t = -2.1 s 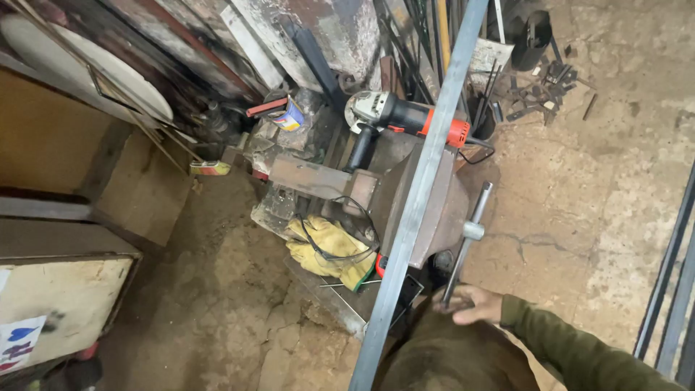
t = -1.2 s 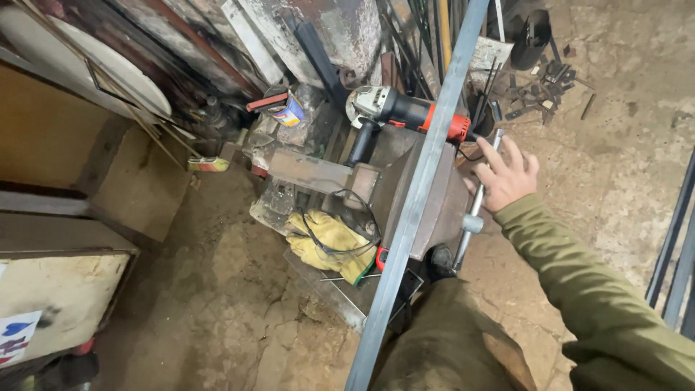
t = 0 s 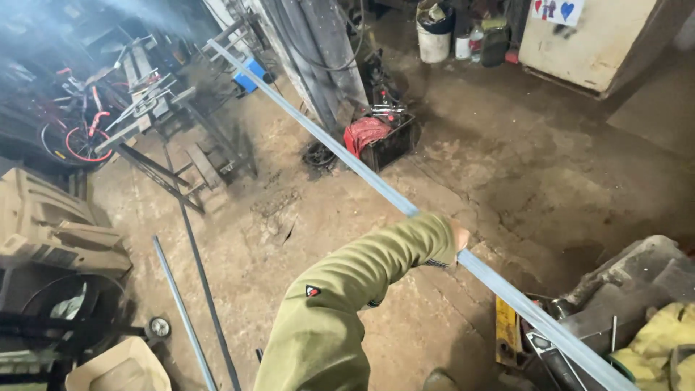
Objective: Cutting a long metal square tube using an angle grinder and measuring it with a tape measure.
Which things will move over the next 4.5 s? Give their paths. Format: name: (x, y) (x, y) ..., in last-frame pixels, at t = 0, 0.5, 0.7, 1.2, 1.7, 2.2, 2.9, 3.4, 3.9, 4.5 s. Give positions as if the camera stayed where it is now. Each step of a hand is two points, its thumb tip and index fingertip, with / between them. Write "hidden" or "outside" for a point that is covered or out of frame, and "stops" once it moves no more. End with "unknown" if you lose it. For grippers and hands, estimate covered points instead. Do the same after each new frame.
long gray metal bar: (472, 263) (503, 285) (614, 390) outside outside outside outside stops
clear safety glasses: (649, 330) (649, 330) (649, 330) (649, 330) (649, 330) (649, 330) (649, 330) (632, 329) outside outside
left hand: (449, 265)/(449, 254) (412, 261)/(430, 249) (438, 246)/(464, 234) outside outside outside outside (642, 327)/(647, 295) outside outside
right hand: (516, 271)/(522, 258) outside outside outside outside outside outside outside outside outside

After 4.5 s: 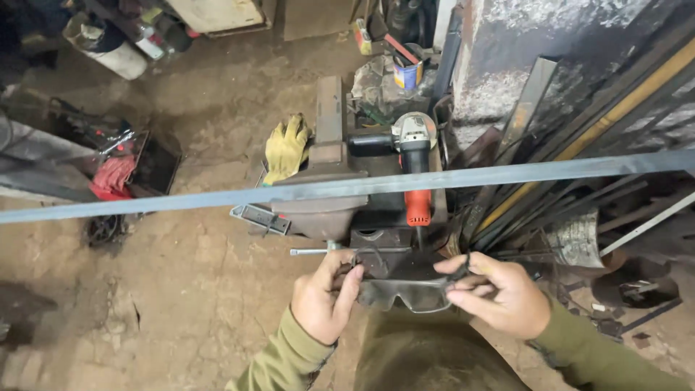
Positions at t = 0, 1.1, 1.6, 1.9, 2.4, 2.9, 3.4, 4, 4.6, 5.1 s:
orange and black angle grinder: (415, 165) (415, 165) (415, 165) (415, 165) (426, 166) (484, 224) (390, 311) (413, 281) (421, 250) (424, 238)

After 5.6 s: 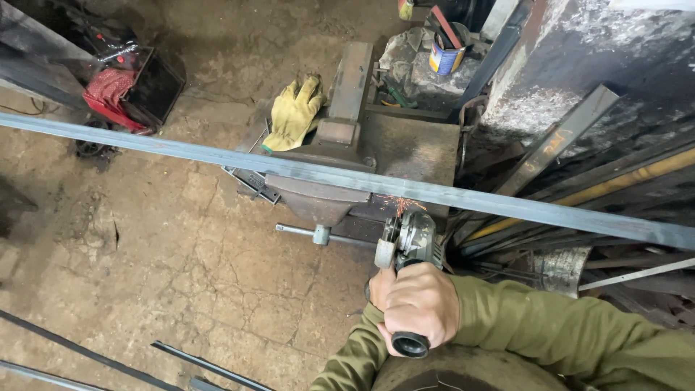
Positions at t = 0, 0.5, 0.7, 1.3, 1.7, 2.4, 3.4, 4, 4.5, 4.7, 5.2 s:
orange and black angle grinder: (410, 253) (414, 252) (414, 250) (414, 246) (417, 246) (420, 242) (421, 243) (423, 244) stops
left hand: (406, 278)/(406, 264) (387, 287)/(386, 278) (388, 292)/(387, 283) (414, 300)/(410, 294) (411, 278)/(407, 273) (421, 265)/(410, 252) (435, 264)/(422, 243) (434, 261)/(420, 242) (435, 261)/(426, 240) (436, 267)/(425, 248) (431, 258)/(422, 237)
right hand: (385, 323)/(412, 322) (386, 321)/(415, 319) (387, 320)/(416, 317) (392, 315)/(416, 315) (397, 318)/(420, 315) (400, 309)/(420, 308) (407, 305)/(429, 304) (408, 312)/(434, 311) (411, 309)/(433, 309) stops

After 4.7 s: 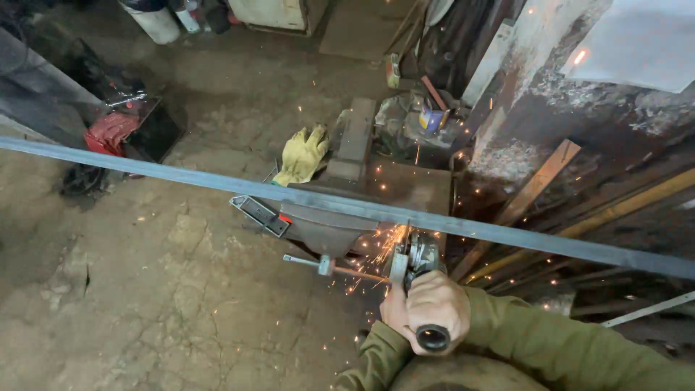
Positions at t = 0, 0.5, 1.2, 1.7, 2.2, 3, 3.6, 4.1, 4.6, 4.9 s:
left hand: (426, 299)/(414, 282) (421, 291)/(411, 272) (445, 295)/(414, 269) (445, 296)/(415, 266) (436, 290)/(420, 268) (432, 285)/(426, 268) (438, 289)/(421, 267) (442, 293)/(419, 264) (423, 280)/(424, 269) (435, 289)/(416, 268)
right hand: (406, 328)/(429, 325) (408, 326)/(428, 324) (517, 249)/(535, 230) (523, 245)/(533, 230) (523, 245)/(536, 235) stops

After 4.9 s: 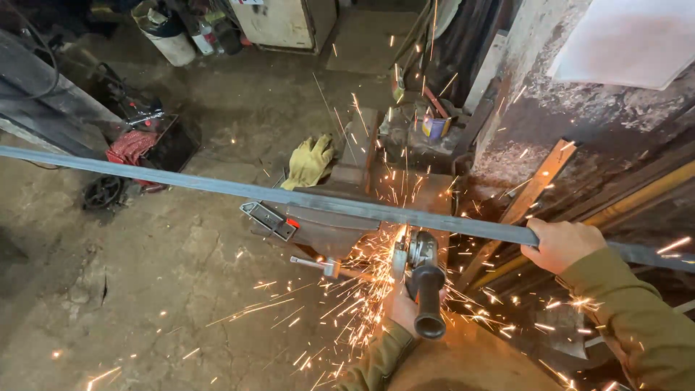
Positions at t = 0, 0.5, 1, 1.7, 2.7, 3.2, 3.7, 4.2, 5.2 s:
left hand: (436, 290)/(418, 269) (444, 294)/(419, 269) (446, 296)/(423, 278) (439, 293)/(427, 274) (444, 297)/(416, 278) (449, 295)/(419, 273) (451, 292)/(421, 270) (456, 290)/(425, 267) (452, 296)/(415, 282)
right hand: (523, 246)/(536, 237) (524, 246)/(538, 236) (525, 247)/(540, 236) (526, 246)/(540, 237) (524, 247)/(537, 236) (525, 245)/(537, 237) (528, 247)/(536, 233) (532, 254)/(542, 243) (530, 276)/(530, 254)

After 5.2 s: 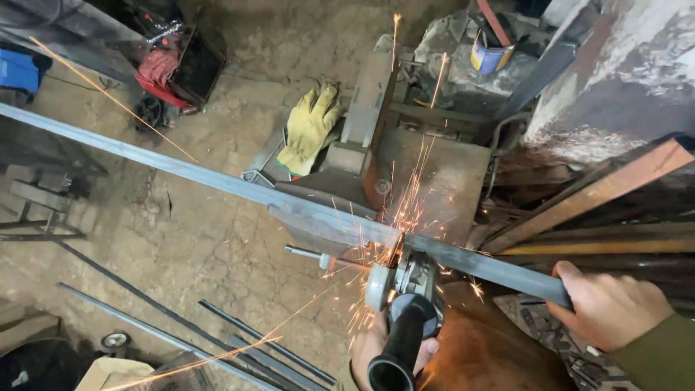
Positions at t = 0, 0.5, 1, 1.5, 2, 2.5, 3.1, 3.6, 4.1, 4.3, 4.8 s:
short gray metal bar piece: hidden hidden hidden (505, 280) (519, 272) (515, 307) (488, 324) (526, 322) (538, 300) (539, 295) (549, 299)
orange and black angle grinder: (412, 306) (409, 305) (408, 305) (406, 298) (410, 318) (410, 343) (380, 355) (418, 304) (431, 290) (436, 307) (441, 345)
left hand: (435, 344)/(402, 306) (433, 346)/(403, 303) (433, 346)/(399, 311) (432, 340)/(398, 297) (432, 355)/(395, 315) (421, 379)/(396, 328) (391, 390)/(370, 332) (438, 331)/(403, 285) (454, 310)/(427, 285) (464, 328)/(446, 296) (456, 386)/(444, 338)
right hand: (553, 308)/(564, 277) (552, 314)/(563, 286) (550, 316)/(558, 288) (552, 309)/(549, 277) (538, 310)/(544, 303) (528, 349)/(549, 357) (497, 375)/(523, 365) (522, 364)/(540, 381) (546, 351)/(563, 363) (546, 342)/(565, 357) (569, 341)/(575, 327)

